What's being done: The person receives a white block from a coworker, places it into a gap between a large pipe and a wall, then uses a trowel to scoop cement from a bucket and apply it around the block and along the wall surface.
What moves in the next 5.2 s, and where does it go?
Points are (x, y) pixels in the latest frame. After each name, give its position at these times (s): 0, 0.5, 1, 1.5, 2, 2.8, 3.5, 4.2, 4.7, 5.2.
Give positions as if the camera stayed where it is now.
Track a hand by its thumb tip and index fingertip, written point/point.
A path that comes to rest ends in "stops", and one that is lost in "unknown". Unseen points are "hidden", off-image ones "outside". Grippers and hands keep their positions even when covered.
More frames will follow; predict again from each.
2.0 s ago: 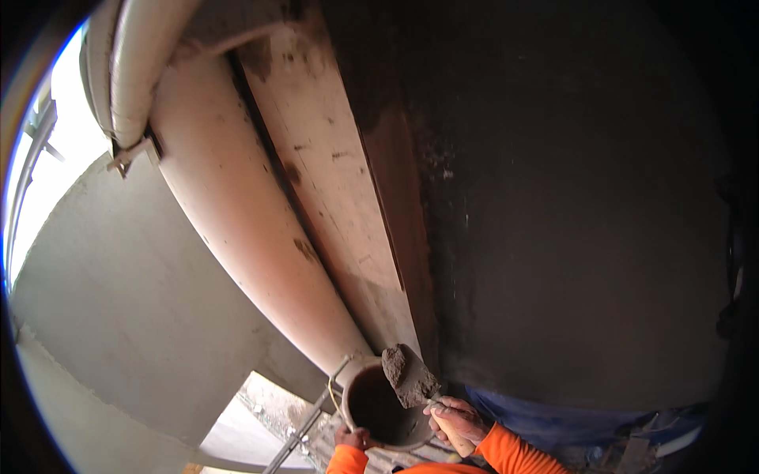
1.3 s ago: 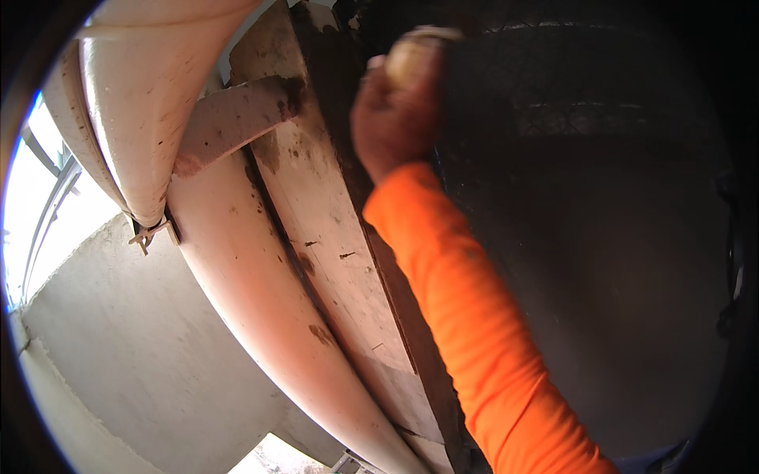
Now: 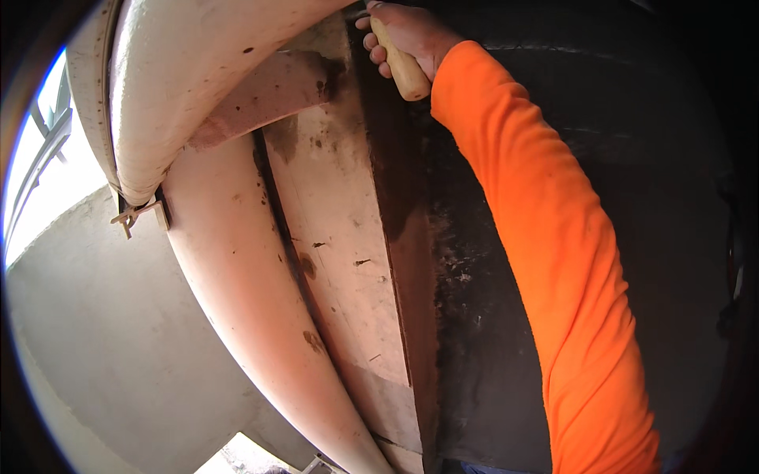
wooden-handled metal trowel: (375, 19) (426, 199) (431, 358) (426, 455) outside outside outside (421, 66) (464, 135) (437, 60)
cement bucket with rope handle: hidden hidden (392, 462) outside outside outside outside outside outside outside
right hand: (370, 6)/(360, 29) (440, 202)/(426, 215) outside outside outside outside outside (401, 96)/(424, 74) (442, 173)/(452, 155) (425, 75)/(436, 65)

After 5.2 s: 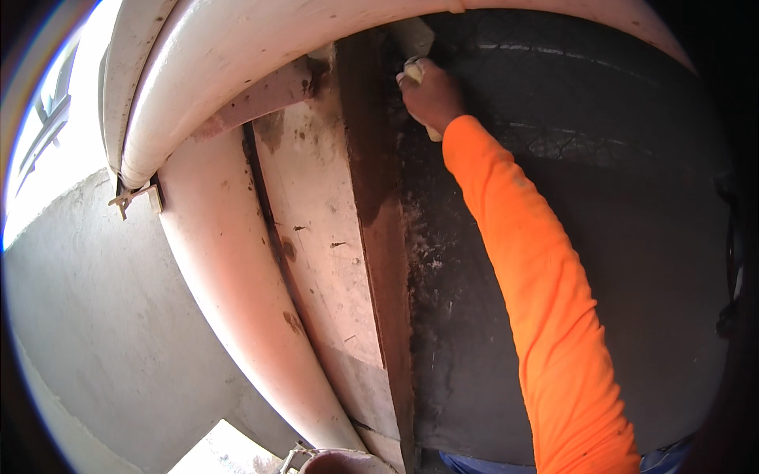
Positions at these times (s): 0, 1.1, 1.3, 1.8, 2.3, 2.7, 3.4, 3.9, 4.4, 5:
wooden-handled metal trowel: (413, 62) (388, 81) (459, 87) (392, 72) (412, 460) (420, 439) (443, 364) (395, 48) (427, 117) (394, 68)
cement bucket with rope handle: (342, 465) (343, 468) (333, 465) (335, 460) (358, 460) (376, 466) outside hidden hidden hidden
right hand: (400, 76)/(412, 66) (380, 63)/(372, 73) (464, 62)/(452, 67) (365, 107)/(390, 81) outside/(427, 469) outside (450, 393)/(429, 375) (367, 66)/(395, 51) (421, 146)/(425, 134) (401, 62)/(391, 78)

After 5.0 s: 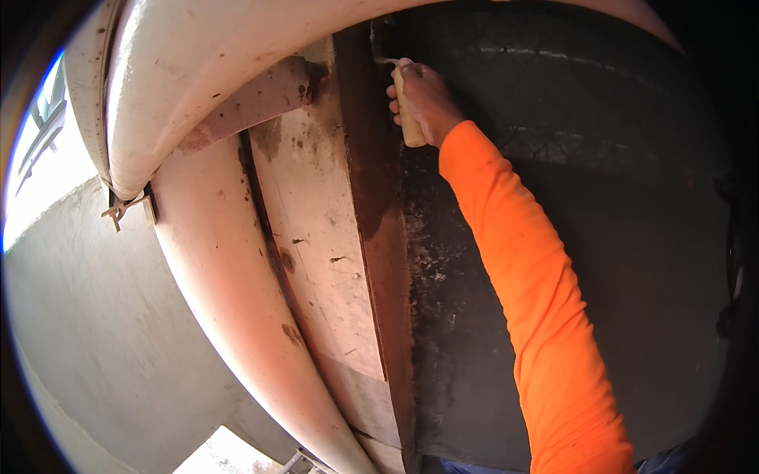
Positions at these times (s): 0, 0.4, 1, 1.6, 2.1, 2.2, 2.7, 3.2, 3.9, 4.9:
wooden-handled metal trowel: (395, 66) (389, 44) (408, 103) (421, 43) (411, 113) (402, 132) (403, 78) (388, 105) (390, 208) outside
cement bucket with rope handle: hidden hidden (337, 463) (326, 466) (318, 468) (323, 467) (328, 473) outside outside outside
right hand: (403, 60)/(392, 77) (389, 38)/(387, 56) (417, 99)/(413, 111) (418, 34)/(429, 55) (412, 112)/(415, 126) (404, 137)/(404, 148) (403, 73)/(402, 88) (396, 103)/(396, 117) (397, 220)/(402, 223) outside

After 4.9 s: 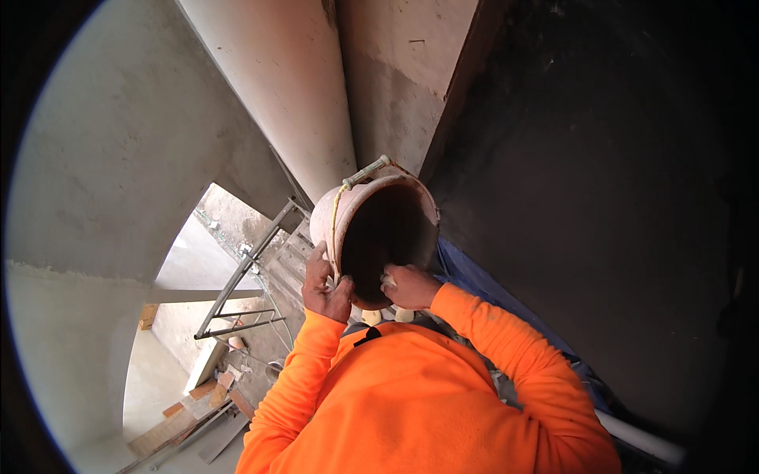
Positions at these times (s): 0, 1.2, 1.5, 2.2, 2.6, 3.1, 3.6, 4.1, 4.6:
wooden-handled metal trowel: (389, 275) hidden hidden hidden hidden hidden hidden (489, 38) hidden
cement bucket with rope handle: (377, 237) (327, 209) (318, 207) (324, 207) (313, 211) (321, 209) (330, 207) (339, 204) (382, 196)
left hand: (343, 280)/(338, 257) (308, 285)/(292, 279) (306, 286)/(289, 282) (315, 281)/(300, 277) (320, 279)/(305, 276) (320, 276)/(307, 272) (320, 270)/(309, 266) (329, 272)/(318, 268) (352, 265)/(338, 260)

